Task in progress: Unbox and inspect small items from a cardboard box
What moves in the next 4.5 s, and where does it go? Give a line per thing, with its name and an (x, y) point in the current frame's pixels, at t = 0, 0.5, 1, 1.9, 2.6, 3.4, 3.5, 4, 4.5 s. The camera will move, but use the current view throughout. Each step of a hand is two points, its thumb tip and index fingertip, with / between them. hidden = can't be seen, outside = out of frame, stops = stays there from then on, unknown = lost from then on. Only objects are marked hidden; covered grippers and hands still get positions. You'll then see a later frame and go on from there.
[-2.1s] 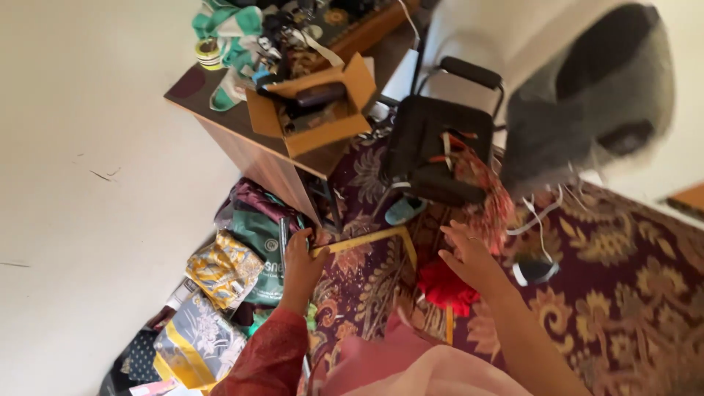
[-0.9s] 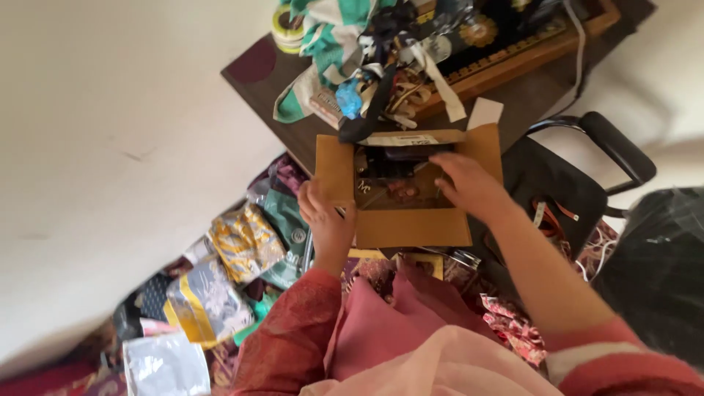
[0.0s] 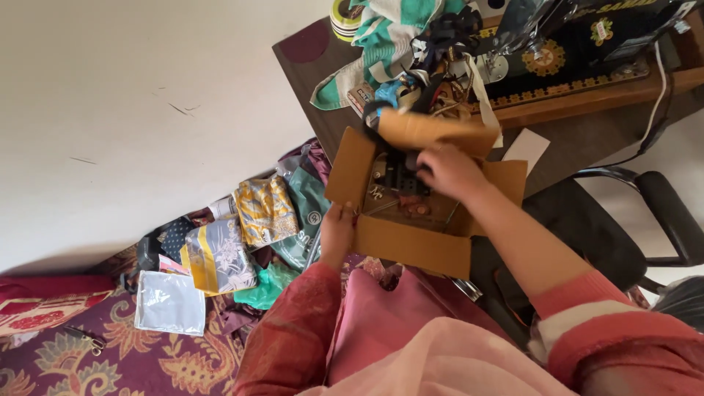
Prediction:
open cardboard box: (417, 196) (406, 213) (403, 213) (403, 213) (403, 213) (403, 213) (403, 213) (403, 205) (405, 202)
clear phone case: (401, 205) (385, 217) (374, 219) (323, 203) (375, 215) (387, 211) (387, 215) (398, 222) (398, 218)
dark glasses case: (432, 174) (432, 174) (432, 174) (432, 174) (432, 174) (432, 174) (432, 174) (432, 174) (406, 172)
left hand: (350, 203)/(350, 212) (336, 219)/(339, 224) (343, 214)/(345, 202) (286, 206)/(294, 202) (339, 212)/(345, 206) (360, 216)/(354, 191) (365, 218)/(357, 192) (383, 221)/(377, 194) (381, 224)/(378, 198)
right hand: (419, 175)/(418, 165) (407, 208)/(410, 203) (400, 222)/(400, 215) (411, 211)/(407, 202) (531, 180)/(531, 174) (439, 214)/(432, 210) (428, 210)/(426, 193) (417, 194)/(414, 155) (426, 185)/(421, 161)

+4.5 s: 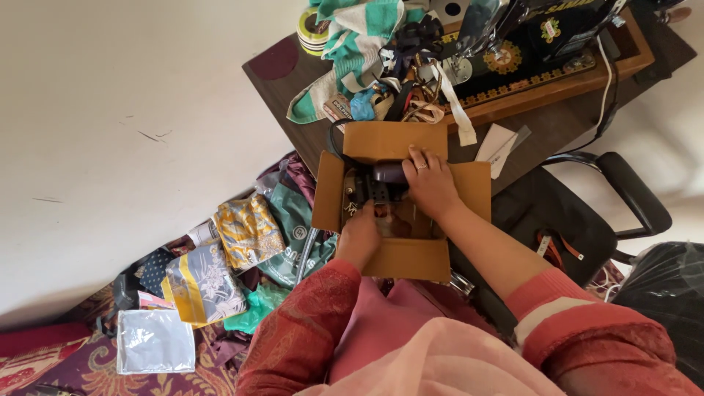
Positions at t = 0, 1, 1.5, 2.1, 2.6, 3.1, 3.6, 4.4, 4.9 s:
clear phone case: (393, 218) (365, 213) (357, 213) (333, 209) (324, 211) (330, 210) (331, 207) (339, 211) (314, 220)
dark glasses case: (394, 173) (508, 145) (490, 141) (484, 142) stops
black plastic block: (381, 191) (381, 191) (381, 191) (377, 186) (374, 180) (538, 138) (499, 132) (487, 133) (487, 133)
left hand: (374, 227)/(368, 202) (329, 219)/(331, 196) (325, 219)/(324, 198) (295, 220)/(290, 205) (289, 223)/(285, 209) (295, 217)/(292, 201) (294, 216)/(291, 202) (308, 211)/(305, 204) (281, 223)/(279, 216)
right hand: (414, 184)/(408, 160) (501, 157)/(526, 152) (491, 147)/(508, 141) (385, 196)/(378, 180) (390, 183)/(381, 174) (540, 142)/(550, 132) (490, 143)/(510, 136) (519, 130)/(527, 128) (350, 210)/(357, 173)

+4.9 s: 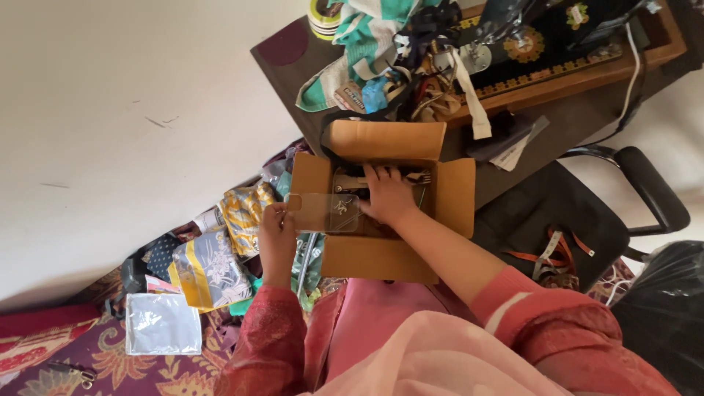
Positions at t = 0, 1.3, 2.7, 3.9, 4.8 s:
open cardboard box: (382, 201) (382, 201) (386, 208) (409, 188) (409, 188)
clear phone case: (322, 212) (327, 217) (325, 223) (345, 199) (328, 201)
long black strap: (330, 123) (405, 26) (397, 57) stops
wooden fork: (414, 177) (414, 177) (414, 177) (385, 161) (452, 137)
beige strip with black fabric: (350, 183) (350, 183) (350, 183) (375, 166) (433, 123)
left hand: (288, 215)/(286, 208) (291, 219)/(294, 211) (287, 224)/(288, 217) (310, 202)/(312, 196) (289, 204)/(294, 197)
right hand: (359, 203)/(367, 165) (453, 15)/(446, 5) (409, 164)/(400, 148) (397, 176)/(398, 156) (440, 133)/(445, 126)

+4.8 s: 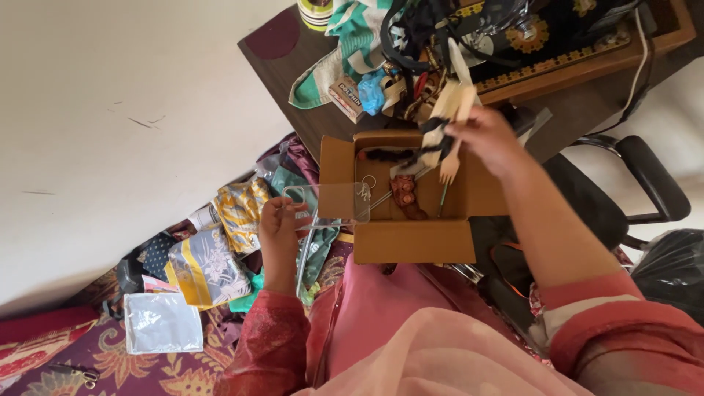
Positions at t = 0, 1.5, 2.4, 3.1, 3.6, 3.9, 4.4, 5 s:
wooden fork: (458, 137) (392, 92) stops
beige strip with black fabric: (438, 123) (410, 52) stops
dark navy fabric strip: (387, 155) (404, 135) (456, 95) (451, 87) stops
orange patterned lace trim: (407, 197) (407, 197) (407, 197) (407, 197) (404, 191) (431, 141) (470, 150) (466, 62)
right hand: (444, 131)/(449, 123) (408, 140)/(414, 132) (456, 102)/(463, 96) (450, 114)/(449, 104) (407, 185)/(401, 177) (452, 150)/(441, 137) (474, 131)/(462, 131) (475, 76)/(507, 36)

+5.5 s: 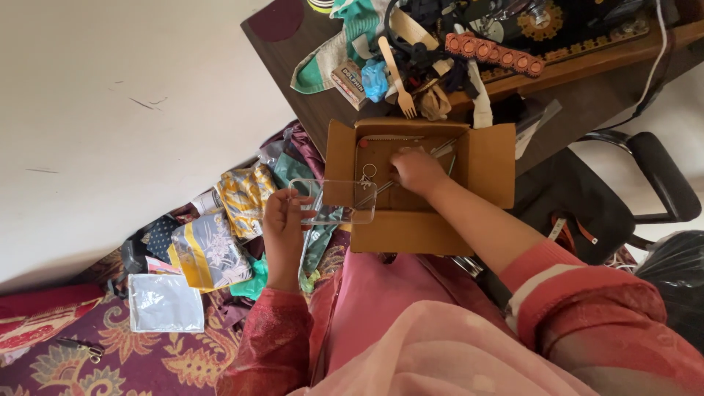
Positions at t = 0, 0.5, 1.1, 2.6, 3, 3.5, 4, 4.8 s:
right hand: (392, 173)/(395, 169) (393, 173)/(396, 167) (411, 164)/(412, 158) (423, 137)/(419, 136) (426, 162)/(420, 161) (446, 129)/(442, 126) (438, 184)/(432, 171) (427, 183)/(428, 174)

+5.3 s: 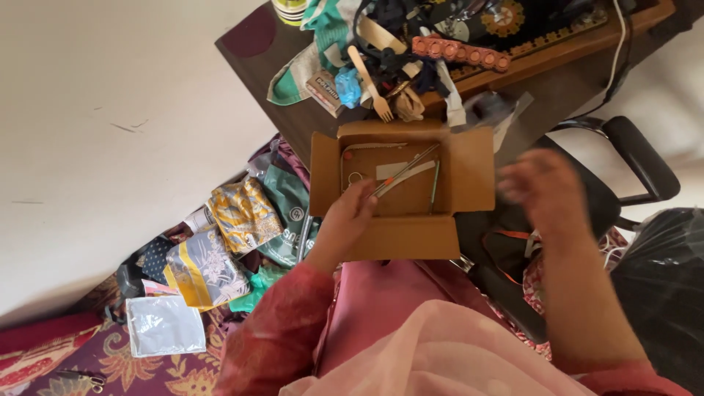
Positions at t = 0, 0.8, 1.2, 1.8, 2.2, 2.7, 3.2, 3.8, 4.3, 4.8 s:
clear phone case: (491, 137) (551, 97) (543, 96) stops
cream serrated strip: (375, 145) (375, 145) (370, 150) (382, 134) (367, 136) (399, 160) (381, 30) (384, 67) stops
left hand: (373, 200)/(374, 184) (361, 176)/(364, 169) (354, 165)/(354, 154) (357, 148)/(364, 134) (368, 162)/(379, 145) (365, 172)/(376, 155) (355, 184)/(366, 173) (344, 198)/(353, 185) (337, 200)/(347, 188) (329, 200)/(338, 187)
right hand: (519, 163)/(522, 158) (552, 113)/(565, 111) (545, 115)/(547, 113) (530, 129)/(535, 116) (396, 181)/(395, 150) (404, 176)/(403, 168) (402, 58)/(396, 40) (408, 173)/(405, 160) (402, 175)/(389, 166) (406, 168)/(392, 166)

